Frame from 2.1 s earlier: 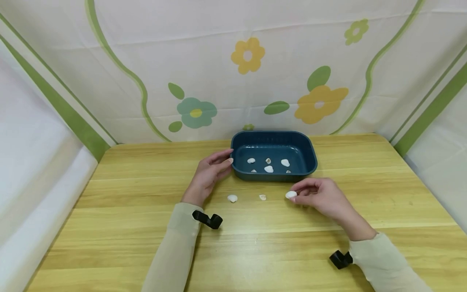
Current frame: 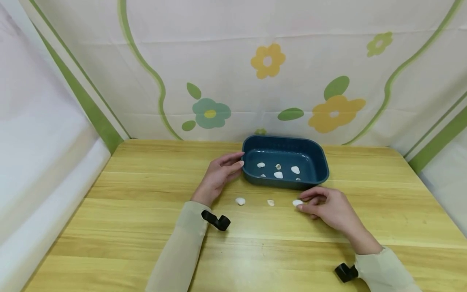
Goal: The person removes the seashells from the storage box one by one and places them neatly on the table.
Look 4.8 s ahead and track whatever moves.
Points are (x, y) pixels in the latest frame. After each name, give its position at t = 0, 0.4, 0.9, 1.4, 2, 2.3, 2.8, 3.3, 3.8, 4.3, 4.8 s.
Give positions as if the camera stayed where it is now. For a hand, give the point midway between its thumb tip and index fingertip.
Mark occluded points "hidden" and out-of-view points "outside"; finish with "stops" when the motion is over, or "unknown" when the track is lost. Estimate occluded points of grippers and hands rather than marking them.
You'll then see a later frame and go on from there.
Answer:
right hand: (300, 204) (309, 198) (327, 189) (328, 188) (319, 181) (311, 176) (280, 161) (266, 159) (262, 162) stops

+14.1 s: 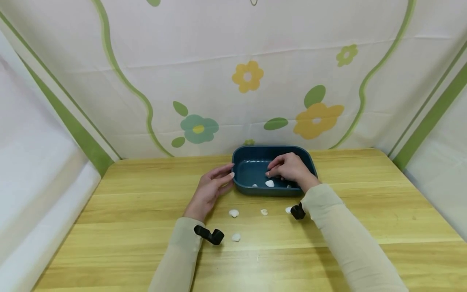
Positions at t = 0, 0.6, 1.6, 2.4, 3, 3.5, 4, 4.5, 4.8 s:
small beige spiral seashell: (269, 175) (268, 174) (268, 175) (267, 174) (266, 170) (268, 162) (272, 167) (273, 182) (271, 193)
right hand: (268, 173) (269, 176) (269, 175) (268, 175) (267, 171) (269, 165) (274, 169) (275, 186) (273, 198)

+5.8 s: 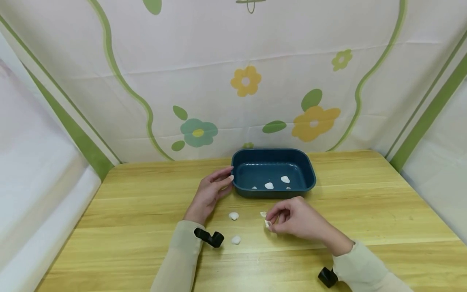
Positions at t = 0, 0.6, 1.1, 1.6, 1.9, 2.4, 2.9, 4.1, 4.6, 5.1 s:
right hand: (269, 228) (269, 235) (268, 235) (268, 236) (268, 237) (267, 237) (267, 235) (291, 181) (277, 170) (277, 175)

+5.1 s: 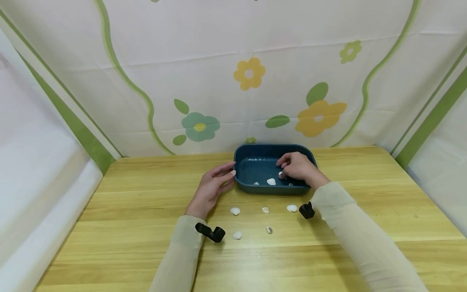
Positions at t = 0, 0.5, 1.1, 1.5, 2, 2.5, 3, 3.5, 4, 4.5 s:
white fan-shaped seashell: (282, 174) (276, 173) (275, 173) (275, 172) (273, 172) (273, 171) (273, 172) (272, 172) (272, 166) (275, 157)
right hand: (279, 171) (276, 172) (276, 174) (275, 173) (274, 172) (273, 172) (273, 172) (273, 172) (273, 165) (277, 156)

